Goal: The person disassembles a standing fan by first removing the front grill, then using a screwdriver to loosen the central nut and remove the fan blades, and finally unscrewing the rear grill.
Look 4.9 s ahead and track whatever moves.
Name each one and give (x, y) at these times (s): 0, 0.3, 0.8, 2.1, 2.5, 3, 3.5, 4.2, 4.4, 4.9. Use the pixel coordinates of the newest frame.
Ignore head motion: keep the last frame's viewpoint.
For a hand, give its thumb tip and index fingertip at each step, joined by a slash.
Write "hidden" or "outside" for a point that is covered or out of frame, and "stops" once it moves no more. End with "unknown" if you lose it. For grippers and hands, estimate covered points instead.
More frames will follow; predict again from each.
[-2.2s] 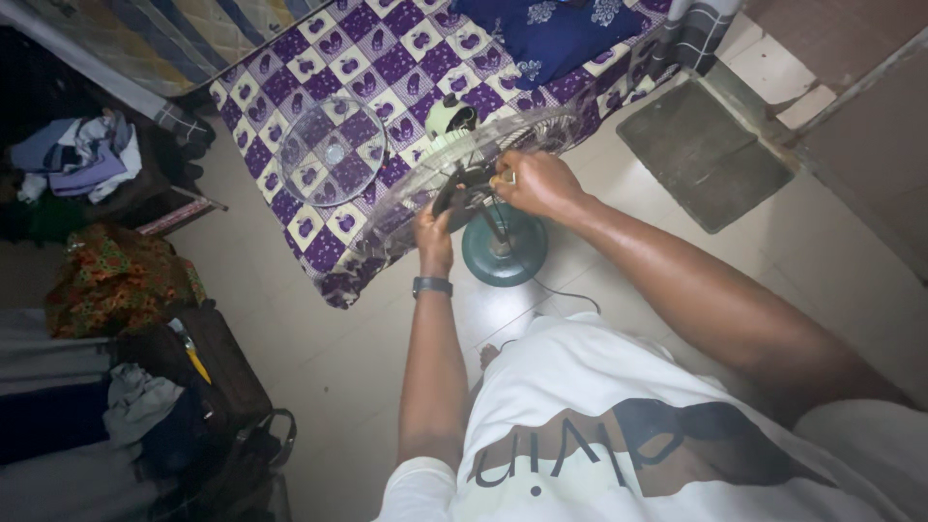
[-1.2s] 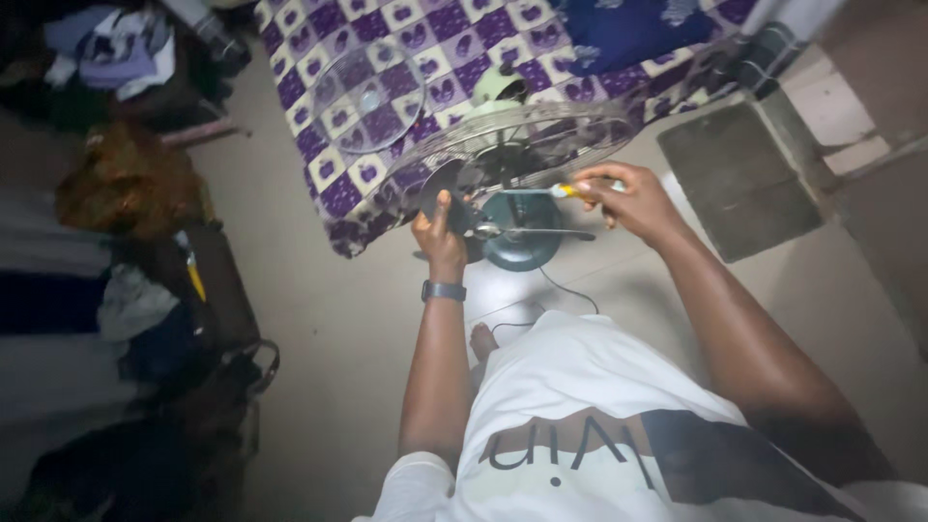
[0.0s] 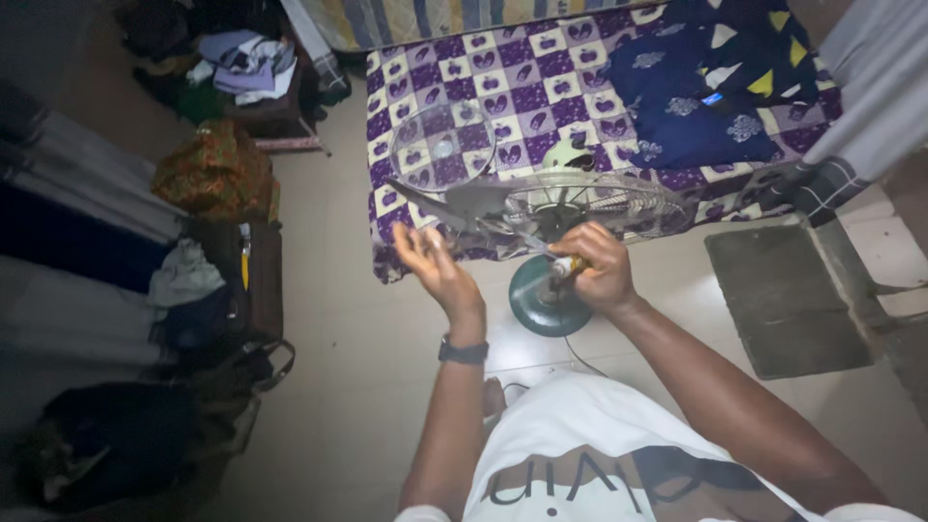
grey three-blade fan propeller: (478, 218) (485, 246) (459, 249) (399, 289) (400, 245) (398, 248) (384, 256) (377, 261) (375, 262) (376, 252)
yellow-handled screwdriver: (560, 265) (542, 293) (544, 262) (509, 295) (495, 267) (491, 267) (472, 262) (464, 271) (458, 289) (455, 268)
left hand: (430, 234)/(399, 224) (441, 227)/(486, 215) (444, 232)/(445, 208) (384, 286)/(393, 232) (382, 230)/(384, 204) (380, 232)/(375, 214) (361, 245)/(357, 231) (355, 251)/(336, 238) (354, 253)/(337, 235) (354, 239)/(343, 231)
right hand: (562, 263)/(556, 247) (565, 284)/(545, 261) (558, 285)/(553, 263) (526, 308)/(517, 283) (512, 287)/(507, 263) (505, 287)/(500, 264) (492, 277)/(483, 251) (473, 289)/(472, 263) (476, 288)/(465, 298) (466, 273)/(462, 281)

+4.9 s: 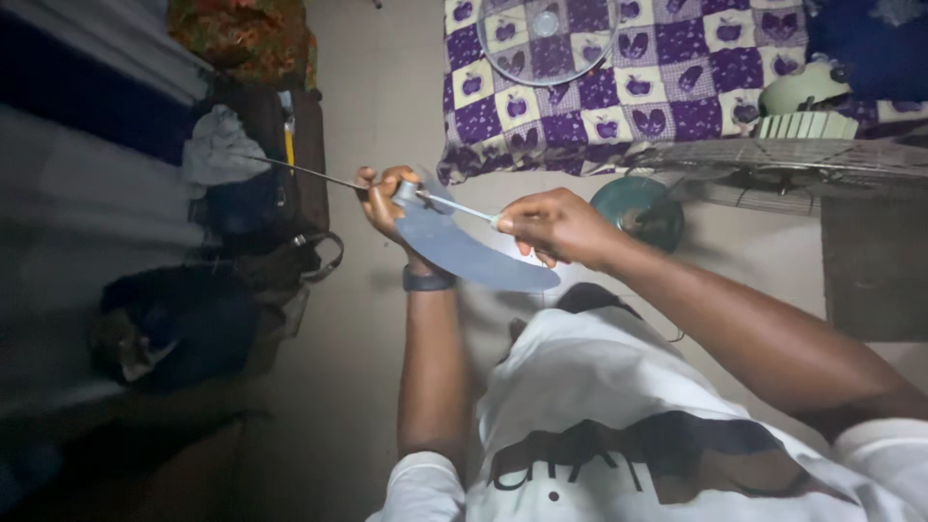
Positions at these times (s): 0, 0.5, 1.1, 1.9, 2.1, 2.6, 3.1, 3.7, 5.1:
grey three-blade fan propeller: (407, 197) (425, 147) (428, 12) outside outside outside outside (613, 6) (613, 6)
yellow-handled screwdriver: (496, 220) (508, 162) (492, 65) (569, 14) (563, 42) (585, 34) (585, 20) outside (799, 359)
left hand: (383, 182)/(371, 171) (398, 130)/(397, 131) outside outside outside outside outside outside (669, 225)/(694, 209)
right hand: (509, 228)/(504, 235) (509, 170)/(512, 154) (495, 71)/(489, 72) (545, 10)/(554, 13) (543, 43)/(553, 42) (571, 28)/(577, 27) (571, 20)/(577, 17) outside (776, 342)/(804, 335)

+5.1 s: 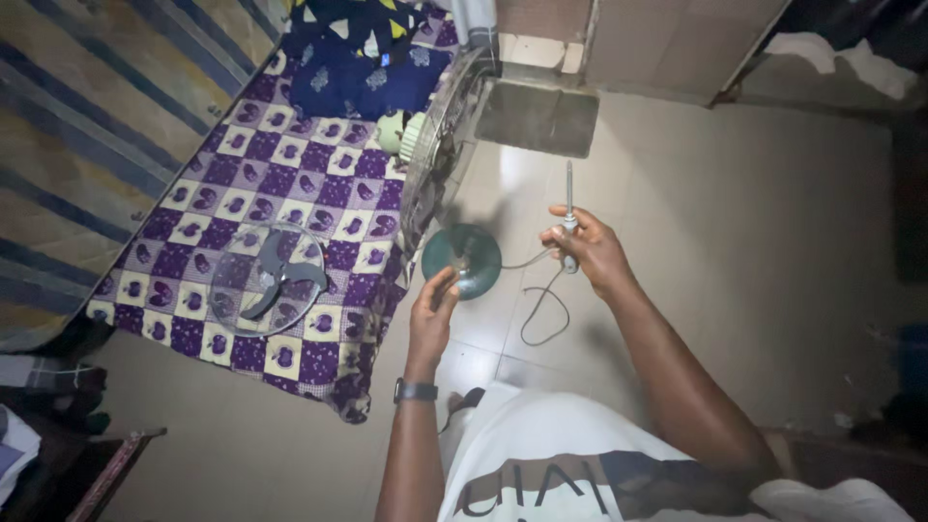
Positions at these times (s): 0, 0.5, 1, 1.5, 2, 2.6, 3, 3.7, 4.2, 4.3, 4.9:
yellow-handled screwdriver: (570, 219) (525, 188) (510, 165) (520, 157) (515, 155) (514, 152) (513, 155) (510, 153) (519, 146) stops
left hand: (456, 291)/(449, 271) (452, 246)/(444, 232) (467, 182)/(445, 175) (496, 125)/(467, 137) (496, 113)/(474, 145) (487, 113)/(466, 146) (486, 123)/(463, 154) (485, 121)/(466, 152) (490, 123)/(467, 149) stops
right hand: (556, 232)/(553, 214) (515, 196)/(510, 186) (517, 172)/(505, 170) (539, 162)/(521, 169) (523, 149)/(511, 161) (521, 149)/(510, 160) (520, 151)/(509, 162) (518, 150)/(508, 160) (515, 142)/(516, 160) stops

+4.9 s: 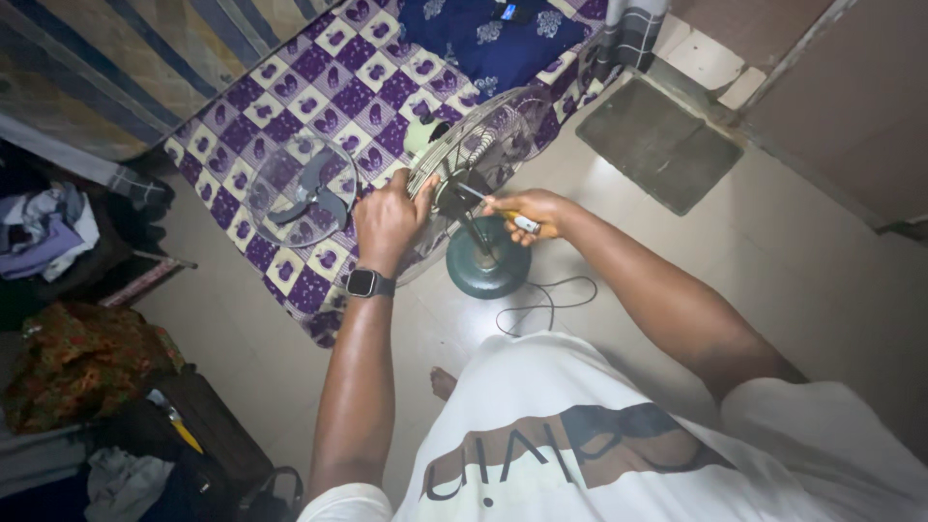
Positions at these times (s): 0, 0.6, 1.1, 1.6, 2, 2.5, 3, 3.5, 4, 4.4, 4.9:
left hand: (436, 182)/(408, 183) (450, 195)/(422, 183) (432, 201)/(415, 181) (429, 204)/(411, 185) (432, 203)/(411, 187) (431, 205)/(413, 188) stops
right hand: (490, 200)/(486, 217) (491, 219)/(509, 215) (512, 212)/(505, 194) (506, 212)/(503, 196) (501, 207)/(499, 201) (503, 208)/(499, 198) (506, 209)/(500, 196) (506, 207)/(502, 191) (510, 208)/(506, 205) (505, 208)/(503, 199) (501, 212)/(498, 208)

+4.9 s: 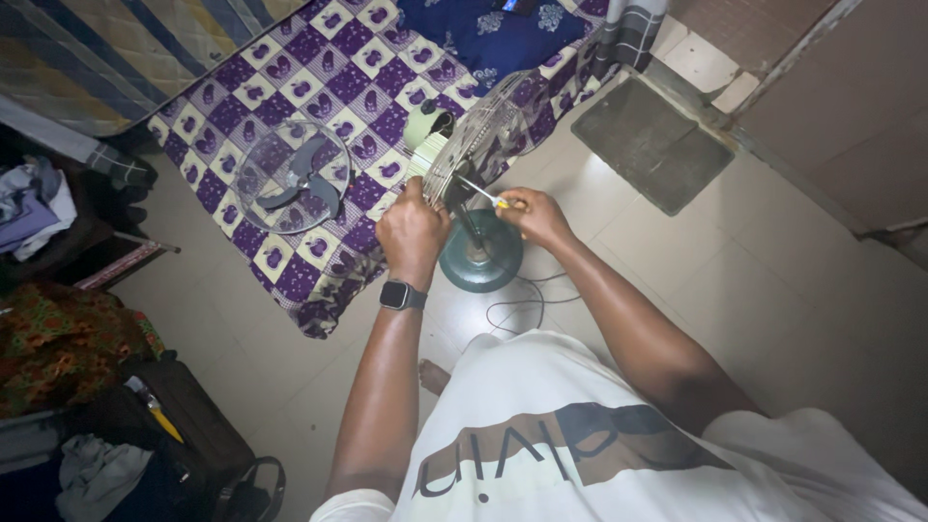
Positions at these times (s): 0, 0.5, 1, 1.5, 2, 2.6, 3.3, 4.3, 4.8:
yellow-handled screwdriver: (496, 200) (495, 198) (494, 202) (494, 203) (494, 206) (490, 181) (477, 186) (507, 186) (509, 208)
left hand: (438, 206)/(419, 184) (438, 204)/(419, 187) (439, 206)/(419, 185) (436, 205)/(417, 185) (435, 207)/(416, 184) (439, 209)/(421, 188) (441, 211)/(422, 192) (439, 211)/(414, 192) (426, 233)/(387, 194)
right hand: (504, 211)/(501, 206) (504, 207)/(499, 197) (496, 212)/(495, 203) (494, 217)/(494, 195) (495, 219)/(496, 202) (472, 187)/(471, 180) (461, 185)/(463, 177) (480, 191)/(476, 184) (481, 215)/(473, 205)

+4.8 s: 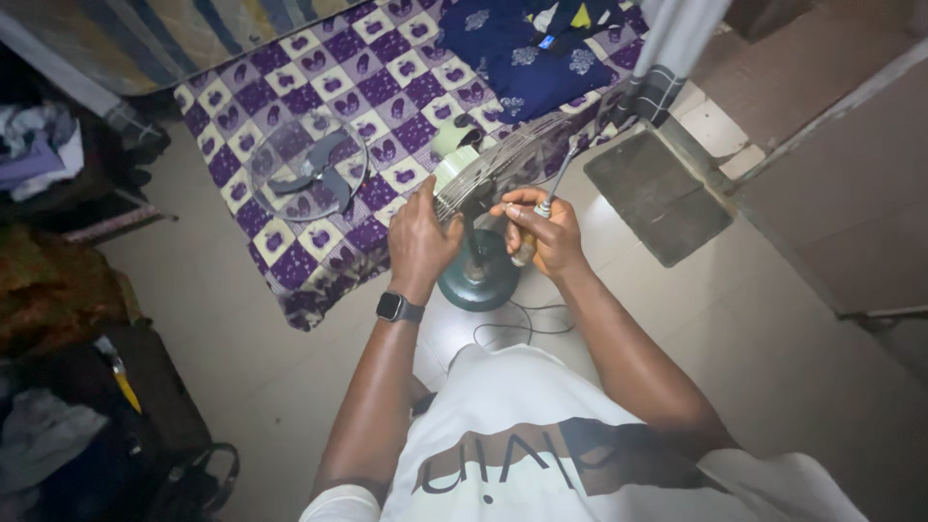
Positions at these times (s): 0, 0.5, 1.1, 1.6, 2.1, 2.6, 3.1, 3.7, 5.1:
yellow-handled screwdriver: (544, 207) (385, 308) (287, 295) (275, 237) (324, 234) (324, 242) (296, 248) (359, 280) (525, 295)
left hand: (459, 219)/(428, 175) (330, 338)/(301, 307) (225, 350)/(209, 322) (223, 272)/(212, 248) (268, 246)/(261, 222) (260, 255)/(259, 244) (232, 285)/(237, 261) (307, 312)/(320, 292) (468, 309)/(472, 298)
right hand: (516, 210)/(509, 199) (353, 324)/(352, 315) (257, 297)/(263, 291) (255, 241)/(257, 244) (316, 231)/(317, 233) (316, 237)/(316, 245) (289, 250)/(294, 246) (348, 282)/(364, 269) (524, 303)/(520, 295)

